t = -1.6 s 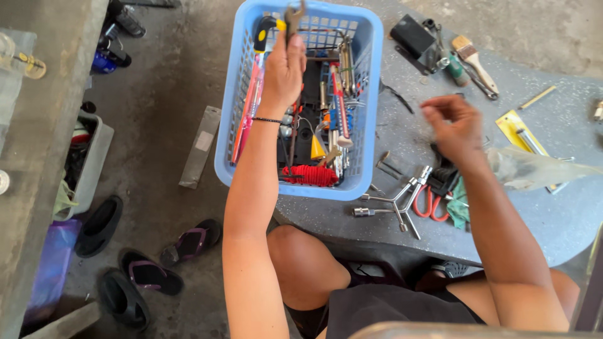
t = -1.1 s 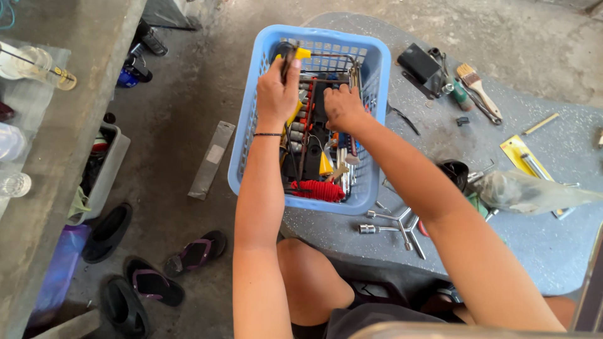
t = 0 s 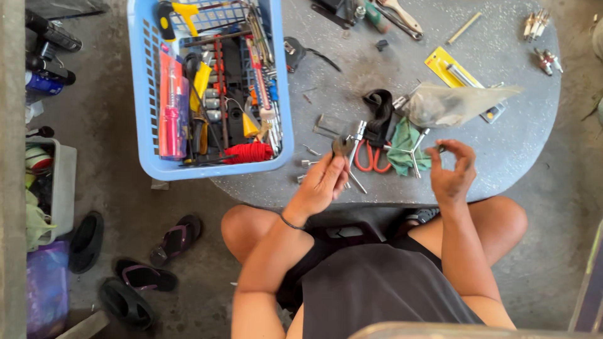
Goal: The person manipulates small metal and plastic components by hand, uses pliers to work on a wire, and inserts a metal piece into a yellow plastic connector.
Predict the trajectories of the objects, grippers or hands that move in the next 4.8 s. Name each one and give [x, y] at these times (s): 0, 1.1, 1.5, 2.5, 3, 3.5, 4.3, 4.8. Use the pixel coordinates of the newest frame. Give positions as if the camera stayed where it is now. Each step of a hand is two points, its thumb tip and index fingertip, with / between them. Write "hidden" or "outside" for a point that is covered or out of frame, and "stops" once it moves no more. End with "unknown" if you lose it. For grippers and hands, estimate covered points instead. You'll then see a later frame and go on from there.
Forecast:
bunch of dark open-end wrenches: [339, 155] [378, 191] [378, 192] [376, 185] [374, 193] [379, 191] [391, 182] [378, 181]
left hand: [338, 160]/[345, 166] [380, 195]/[388, 190] [371, 186]/[381, 188] [381, 191]/[374, 177] [369, 196]/[366, 195] [374, 203]/[368, 196] [384, 201]/[384, 195] [369, 200]/[372, 186]
right hand: [429, 149]/[450, 143] [388, 191]/[387, 174] [391, 180]/[381, 180] [384, 184]/[374, 176] [371, 195]/[368, 182] [384, 184]/[370, 182] [395, 186]/[387, 180] [382, 184]/[378, 180]

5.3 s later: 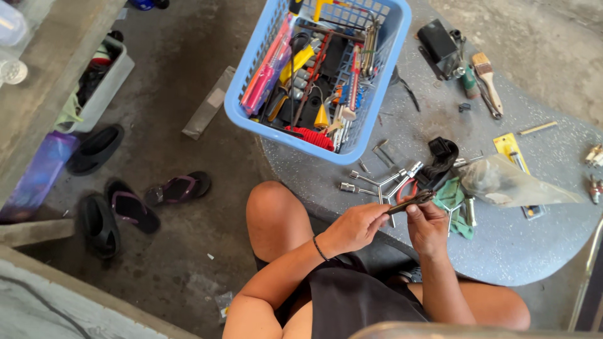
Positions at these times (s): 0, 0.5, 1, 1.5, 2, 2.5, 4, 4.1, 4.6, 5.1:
bunch of dark open-end wrenches: [409, 202] [420, 178] [352, 42] [332, 58] [360, 48] [377, 63] [377, 50] [382, 36] [367, 60] [359, 65]
blue plastic tool basket: [318, 73] [318, 73] [312, 58] [307, 63] [302, 59] [318, 62] stops
long tool in red and blue packaging: [354, 80] [354, 80] [354, 80] [354, 80] [354, 80] [350, 60] [343, 61] [344, 62] [338, 58] [333, 48]
left hand: [386, 218]/[391, 209] [355, 175]/[360, 158] [256, 102]/[230, 90] [271, 105]/[263, 93] [273, 105]/[266, 93] [359, 102]/[344, 94] [335, 77]/[336, 65] [331, 84]/[332, 76] [334, 70]/[327, 76] [332, 62]/[322, 71]
right hand: [412, 206]/[410, 199] [435, 175]/[435, 169] [359, 33]/[356, 37] [334, 44]/[333, 49] [361, 37]/[362, 35] [379, 49]/[385, 51] [382, 35]/[394, 14] [388, 23]/[404, 2] [367, 51]/[379, 38] [357, 54]/[363, 52]

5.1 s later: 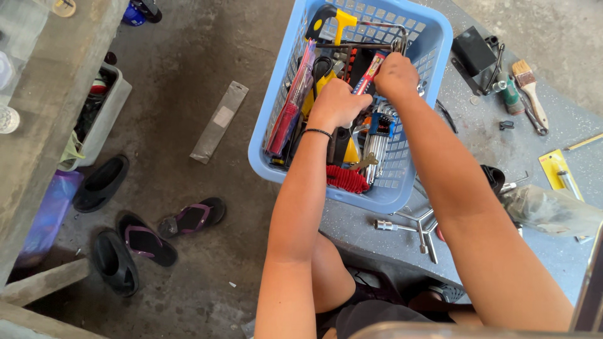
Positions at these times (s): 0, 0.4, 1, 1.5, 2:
long tool in red and blue packaging: [365, 81] [367, 81] [369, 90] [367, 90] [378, 84]
bunch of silver wrenches: [399, 49] [399, 49] [399, 49] [398, 59] [429, 57]
left hand: [368, 100]/[354, 108] [370, 97]/[351, 104] [355, 127]/[351, 118] [361, 128]/[354, 118] [386, 98]/[382, 104]
right hand: [383, 76]/[389, 73] [387, 84]/[385, 81] [388, 85]/[410, 68] [389, 78]/[413, 41] [427, 56]/[442, 54]

